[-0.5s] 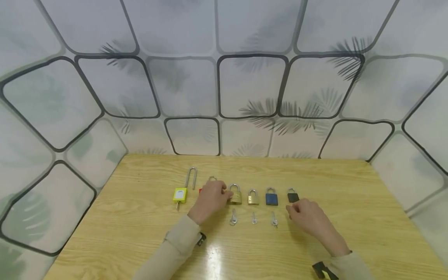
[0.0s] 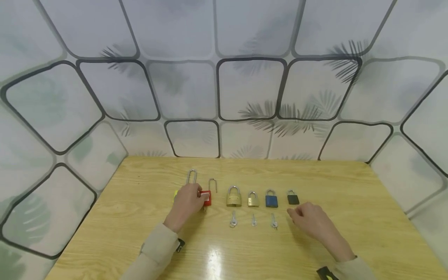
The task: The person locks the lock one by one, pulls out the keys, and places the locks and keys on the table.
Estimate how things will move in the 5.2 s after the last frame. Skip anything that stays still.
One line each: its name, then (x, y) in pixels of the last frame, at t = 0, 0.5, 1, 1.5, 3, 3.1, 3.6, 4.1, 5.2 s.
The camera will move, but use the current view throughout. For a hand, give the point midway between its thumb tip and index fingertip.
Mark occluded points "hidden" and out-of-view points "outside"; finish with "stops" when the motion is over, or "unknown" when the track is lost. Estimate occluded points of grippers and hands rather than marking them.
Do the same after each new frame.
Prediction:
red padlock: (206, 198) (206, 197) (207, 197) (207, 199) (243, 212) (244, 213) (247, 216) (252, 215) (251, 211)
silver key of the red padlock: hidden hidden (206, 209) (205, 211) hidden hidden hidden hidden (246, 224)
left hand: (205, 193) (205, 199) (208, 199) (206, 197) (243, 215) (243, 215) (246, 217) (251, 216) (250, 210)
right hand: (293, 217) (293, 219) (292, 222) (291, 223) (267, 202) (268, 202) (267, 201) (266, 197) (262, 194)

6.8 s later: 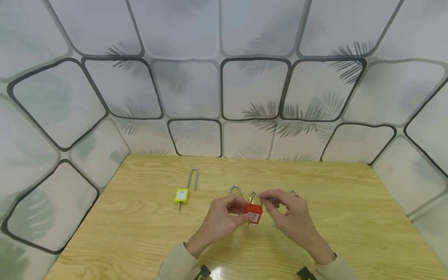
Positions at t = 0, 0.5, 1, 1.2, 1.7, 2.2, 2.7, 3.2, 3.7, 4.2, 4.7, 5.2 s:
red padlock: (253, 213) (251, 213) (246, 206) (245, 204) (246, 204) (247, 206) (246, 207) (245, 206) (243, 205) (242, 205) stops
left hand: (252, 213) (250, 213) (245, 205) (243, 202) (242, 203) (243, 204) (243, 204) (242, 203) (239, 200) (237, 201) stops
right hand: (261, 200) (258, 202) (258, 204) (255, 209) (250, 218) (249, 222) (249, 223) (247, 222) (246, 222) (246, 223) (245, 225) (244, 227)

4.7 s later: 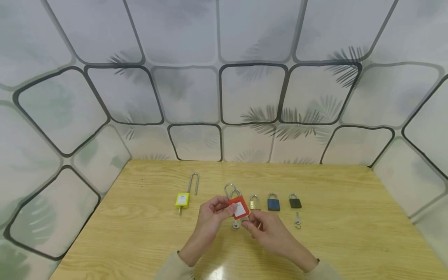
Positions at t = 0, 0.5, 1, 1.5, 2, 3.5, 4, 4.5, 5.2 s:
red padlock: (239, 208) (239, 209) (240, 210) (238, 209) (205, 191) (174, 198) (175, 199) (176, 200) (199, 198)
silver key of the red padlock: (245, 220) (245, 222) (245, 223) (244, 223) (242, 229) (218, 215) (214, 219) (212, 226) (214, 224)
left hand: (235, 204) (234, 206) (235, 207) (229, 201) (202, 189) (170, 196) (171, 197) (172, 198) (195, 195)
right hand: (245, 228) (244, 230) (245, 232) (245, 235) (244, 240) (218, 224) (212, 226) (213, 227) (256, 207)

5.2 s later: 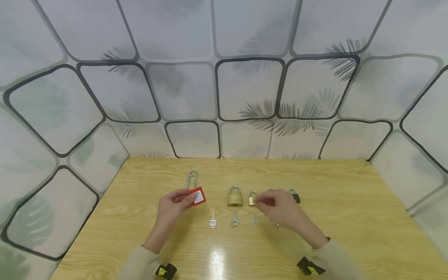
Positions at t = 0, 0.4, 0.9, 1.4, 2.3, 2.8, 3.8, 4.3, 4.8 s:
red padlock: (197, 196) (211, 198) (215, 198) stops
yellow long-shackle padlock: (194, 176) (194, 176) (194, 176) (194, 176) (194, 176) (183, 197) (181, 200) (181, 193) (195, 196)
left hand: (194, 193) (208, 193) (213, 194) (214, 194) (193, 188) (183, 201) (179, 203) (181, 194) (199, 198)
right hand: (255, 204) (287, 200) (296, 202) (296, 201) (298, 203) (297, 205) (296, 209) (293, 210) (287, 209)

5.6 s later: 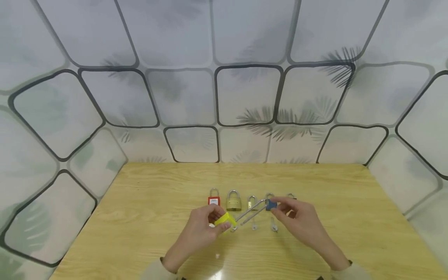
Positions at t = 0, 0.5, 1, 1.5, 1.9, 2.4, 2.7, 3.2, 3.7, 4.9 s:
yellow long-shackle padlock: (225, 221) (232, 224) (238, 227) (244, 232) (247, 234) (247, 238) (247, 236) (246, 235) (239, 222) (230, 210)
silver key of the yellow padlock: hidden (220, 251) (224, 253) (232, 251) (239, 249) (240, 251) (240, 250) hidden hidden (234, 225)
left hand: (228, 222) (234, 224) (238, 225) (244, 229) (245, 231) (245, 232) (245, 231) (244, 231) (236, 220) (226, 208)
right hand: (270, 206) (267, 202) (267, 198) (264, 194) (263, 196) (262, 198) (259, 200) (255, 201) (252, 205) (234, 232)

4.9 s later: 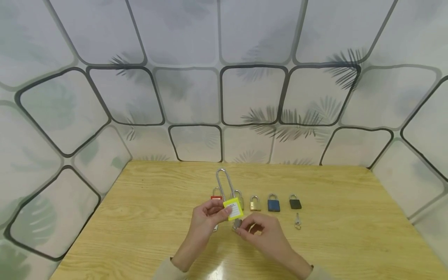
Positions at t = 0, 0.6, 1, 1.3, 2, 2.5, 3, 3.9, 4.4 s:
yellow long-shackle padlock: (233, 209) (235, 210) (234, 208) (234, 206) (234, 205) (233, 204) (233, 203) (186, 203) (179, 208)
silver key of the yellow padlock: (237, 223) (237, 224) (239, 222) (240, 219) (242, 216) (242, 216) (242, 215) (238, 220) (232, 222)
left hand: (230, 207) (231, 208) (231, 207) (230, 204) (230, 203) (229, 203) (228, 200) (182, 200) (176, 205)
right hand: (238, 231) (232, 233) (235, 229) (235, 227) (240, 220) (236, 224) (241, 225) (239, 225) (231, 229)

